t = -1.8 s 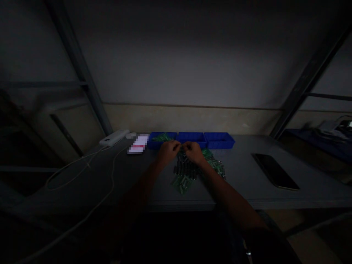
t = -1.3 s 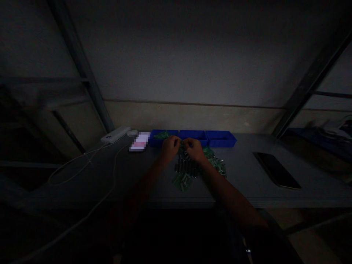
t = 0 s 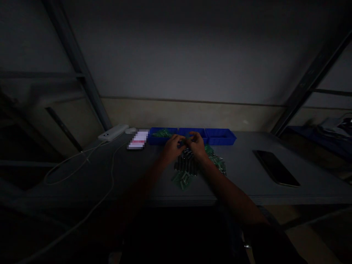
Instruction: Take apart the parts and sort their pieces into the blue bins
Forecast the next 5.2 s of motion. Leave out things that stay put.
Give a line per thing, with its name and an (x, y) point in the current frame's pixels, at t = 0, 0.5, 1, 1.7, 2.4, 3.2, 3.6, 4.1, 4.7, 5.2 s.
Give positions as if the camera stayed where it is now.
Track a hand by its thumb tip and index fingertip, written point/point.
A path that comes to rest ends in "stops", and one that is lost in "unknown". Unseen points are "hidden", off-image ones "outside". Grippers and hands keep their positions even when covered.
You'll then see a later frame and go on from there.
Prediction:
small green plastic parts packet: (186, 142) (186, 141) (185, 142) (184, 143) (182, 141) (185, 137) (185, 138) (185, 139) (184, 137) (181, 135)
left hand: (186, 146)/(186, 140) (184, 145)/(184, 143) (182, 142)/(183, 143) (182, 139)/(183, 141) (179, 135)/(178, 131) (182, 143)/(181, 131) (182, 141)/(181, 132) (182, 141)/(182, 133) (181, 139)/(180, 133) (180, 138)/(177, 133)
right hand: (188, 141)/(190, 134) (187, 141)/(190, 132) (186, 142)/(189, 133) (187, 143)/(186, 143) (187, 138)/(189, 134) (190, 135)/(193, 130) (190, 135)/(193, 130) (190, 134)/(192, 131) (190, 135)/(190, 130) (182, 140)/(180, 140)

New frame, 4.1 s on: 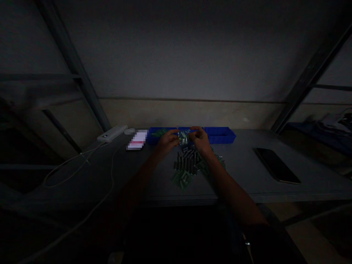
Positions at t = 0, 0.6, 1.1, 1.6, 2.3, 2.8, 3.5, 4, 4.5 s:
left hand: (181, 140)/(180, 132) (180, 139)/(179, 132) (179, 138)/(175, 132) (180, 139)/(177, 135) (180, 138)/(178, 132) (179, 138)/(177, 132) (178, 135)/(176, 130) (180, 137)/(179, 136) (181, 136)/(180, 140)
right hand: (189, 134)/(191, 130) (189, 134)/(189, 129) (181, 140)/(179, 140) (183, 140)/(182, 140) (184, 135)/(188, 130) (184, 135)/(186, 128) stops

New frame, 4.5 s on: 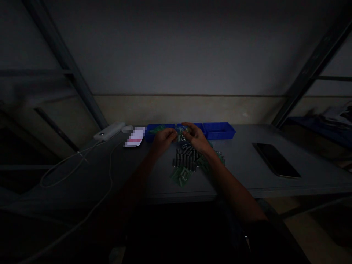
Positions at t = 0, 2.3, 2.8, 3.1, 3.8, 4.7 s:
small green plastic parts packet: (180, 133) (164, 129) hidden hidden hidden hidden
small green plastic parts packet: hidden hidden hidden (201, 145) (198, 139) (197, 135)
left hand: (179, 133)/(178, 136) (162, 126)/(160, 128) (188, 144)/(188, 143) (194, 146)/(194, 145) (195, 141)/(195, 135) (195, 140)/(193, 133)
right hand: (181, 131)/(181, 125) (190, 127)/(189, 127) (201, 129)/(200, 129) (201, 138)/(205, 134) (197, 136)/(200, 131) (199, 132)/(198, 127)

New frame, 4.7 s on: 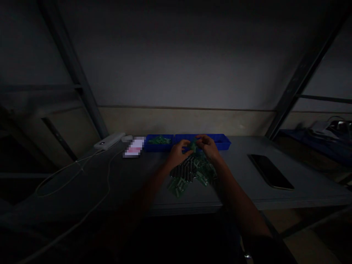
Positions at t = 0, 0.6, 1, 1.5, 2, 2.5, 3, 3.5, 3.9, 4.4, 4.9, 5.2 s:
small green plastic parts packet: (194, 146) (193, 146) (193, 148) (166, 135) (154, 137) (156, 138) (156, 138) (156, 138) hidden hidden hidden hidden
small green plastic parts packet: hidden hidden hidden hidden hidden hidden hidden hidden (196, 153) (189, 146) stops
left hand: (192, 151)/(191, 143) (189, 149)/(190, 143) (191, 150)/(191, 147) (167, 135)/(167, 138) (155, 137)/(154, 137) (164, 143)/(168, 142) (170, 142)/(167, 145) (173, 145)/(168, 147) (189, 148)/(189, 145) (188, 145)/(187, 145) stops
right hand: (197, 143)/(195, 138) (197, 142)/(196, 138) (195, 139)/(195, 139) (194, 140)/(195, 140) (192, 142)/(192, 144) (192, 143)/(191, 145) (193, 145)/(193, 146) (199, 153)/(202, 152) (200, 152)/(199, 144) (190, 145)/(189, 144) (192, 143)/(193, 143) (192, 141)/(194, 142)

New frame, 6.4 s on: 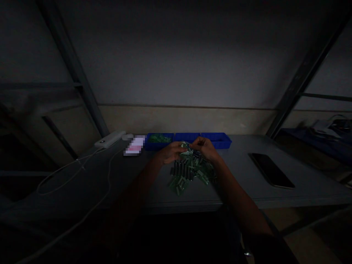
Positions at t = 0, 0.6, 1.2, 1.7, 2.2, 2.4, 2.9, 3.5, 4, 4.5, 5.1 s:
small green plastic parts packet: (187, 149) (183, 144) (183, 144) (183, 141) (183, 144) (177, 143) (171, 134) (163, 135) hidden hidden hidden
small green plastic parts packet: hidden hidden hidden hidden hidden hidden hidden hidden hidden (187, 148) (194, 143)
left hand: (187, 150)/(188, 148) (186, 143)/(183, 140) (184, 142)/(183, 140) (182, 138)/(180, 135) (182, 140)/(183, 139) (178, 135)/(181, 139) (168, 135)/(167, 129) (160, 134)/(162, 130) (185, 144)/(184, 144) (187, 148)/(185, 147) (182, 142)/(179, 137)
right hand: (189, 146)/(194, 147) (185, 147)/(189, 148) (185, 143)/(187, 145) (185, 145)/(185, 146) (186, 146)/(184, 146) (191, 142)/(189, 140) (192, 144)/(187, 139) (200, 142)/(198, 138) (201, 142)/(198, 140) (192, 141)/(190, 145) (196, 140)/(201, 137)

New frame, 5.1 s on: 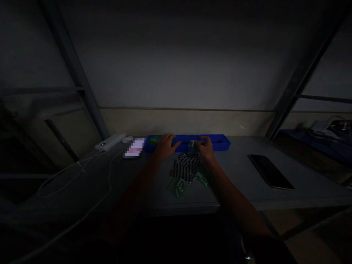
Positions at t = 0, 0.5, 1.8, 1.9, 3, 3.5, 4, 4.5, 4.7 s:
small green plastic parts packet: (193, 146) (190, 148) (185, 146) (186, 146) (187, 147) (186, 148) stops
left hand: (181, 144)/(178, 140) (178, 142)/(175, 142) (179, 147)/(182, 146) (180, 146)/(182, 145) (185, 145)/(184, 146) (182, 147)/(182, 148) (182, 148)/(182, 149) (183, 149)/(184, 147) (183, 150)/(184, 147)
right hand: (195, 143)/(199, 139) (191, 144)/(193, 142) (188, 145)/(188, 145) (188, 145)/(189, 145) (193, 146)/(191, 146) stops

